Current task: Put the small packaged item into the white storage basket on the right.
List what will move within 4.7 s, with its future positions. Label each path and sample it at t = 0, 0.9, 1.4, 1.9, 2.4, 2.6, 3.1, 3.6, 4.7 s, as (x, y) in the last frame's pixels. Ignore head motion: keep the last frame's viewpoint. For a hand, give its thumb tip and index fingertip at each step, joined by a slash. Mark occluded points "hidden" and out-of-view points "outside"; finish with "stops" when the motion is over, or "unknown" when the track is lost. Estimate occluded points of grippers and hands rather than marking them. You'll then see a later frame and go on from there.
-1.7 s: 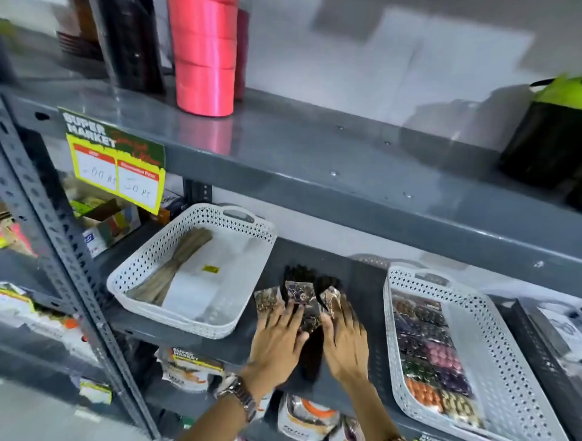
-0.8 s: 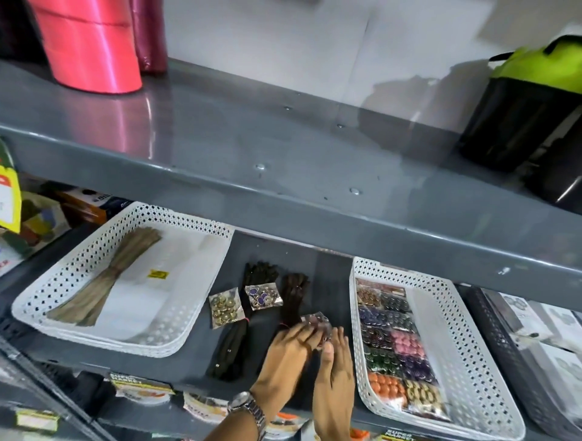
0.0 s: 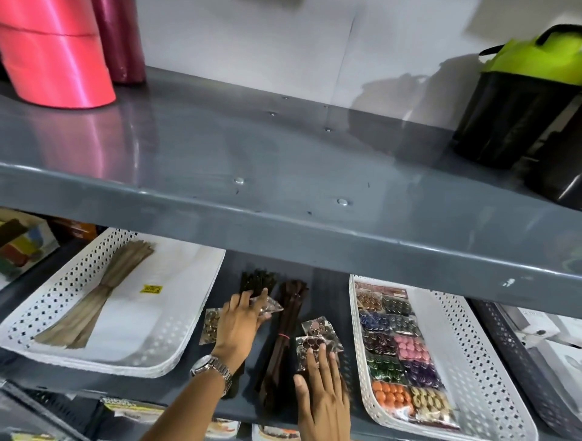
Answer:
packet of gold buttons: (211, 326) (267, 333) (298, 338) (306, 344) (307, 339) (308, 344) (306, 344) (395, 399) (395, 401)
packet of blue and white buttons: (267, 306) (302, 345) hidden hidden hidden hidden (285, 340) (285, 340) (437, 408)
dark brown zipper bundle: (283, 336) (283, 336) (283, 336) (283, 336) (271, 322) (272, 314) (268, 335) stops
left hand: (265, 333)/(264, 302) (234, 347)/(234, 302) (299, 318)/(298, 301) (276, 344)/(267, 349) (263, 331)/(266, 339) (278, 333)/(271, 336) (276, 340)/(264, 341) (283, 353)/(262, 341) (304, 366)/(276, 347)
right hand: (302, 369)/(309, 344) (298, 369)/(311, 338) (314, 357)/(320, 325) (303, 356)/(315, 329) (302, 343)/(316, 320) (314, 348)/(329, 327) (300, 337)/(311, 332) (385, 387)/(390, 367) (448, 414)/(439, 397)

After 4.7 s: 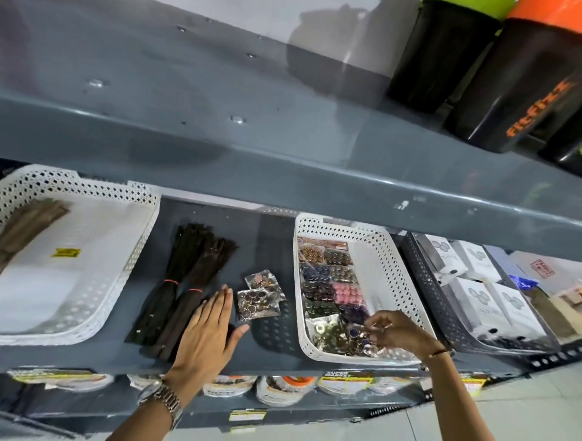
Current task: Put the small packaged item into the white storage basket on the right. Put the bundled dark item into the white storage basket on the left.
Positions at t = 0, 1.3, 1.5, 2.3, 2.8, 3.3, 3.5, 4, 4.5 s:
packet of dark metallic buttons: (257, 304) (257, 308) (258, 279) (298, 298) (320, 309) stops
packet of bronze buttons: (265, 284) (265, 284) (265, 284) (265, 284) (292, 257) (354, 311) stops
dark green zipper bundle: (170, 282) (170, 282) (170, 282) (170, 282) (170, 282) (170, 282) (170, 282) (171, 268) (161, 274)
dark brown zipper bundle: (195, 291) (195, 291) (195, 291) (195, 291) (195, 291) (195, 291) (195, 291) (183, 286) (187, 295)
left hand: (242, 316)/(216, 303) (246, 325)/(220, 287) (243, 319)/(218, 297) (240, 316)/(221, 310) (239, 316)/(220, 309) (242, 318)/(221, 312) (243, 314)/(225, 306) (161, 290)/(164, 266) (175, 272)/(181, 251)
right hand: (372, 344)/(366, 332) (251, 305)/(247, 293) (265, 277)/(268, 265) (261, 277)/(258, 261) (288, 257)/(302, 255) (354, 309)/(361, 303) (330, 285)/(348, 278) (184, 286)/(197, 269) (206, 270)/(219, 255)

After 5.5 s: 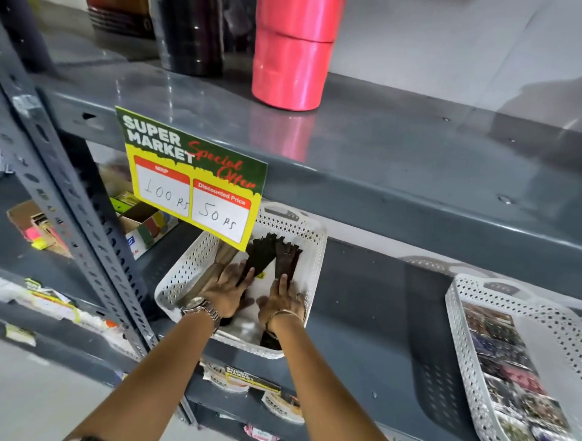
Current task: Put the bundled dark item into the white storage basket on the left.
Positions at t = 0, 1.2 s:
left hand: (252, 295)/(251, 264) (261, 278)/(257, 255)

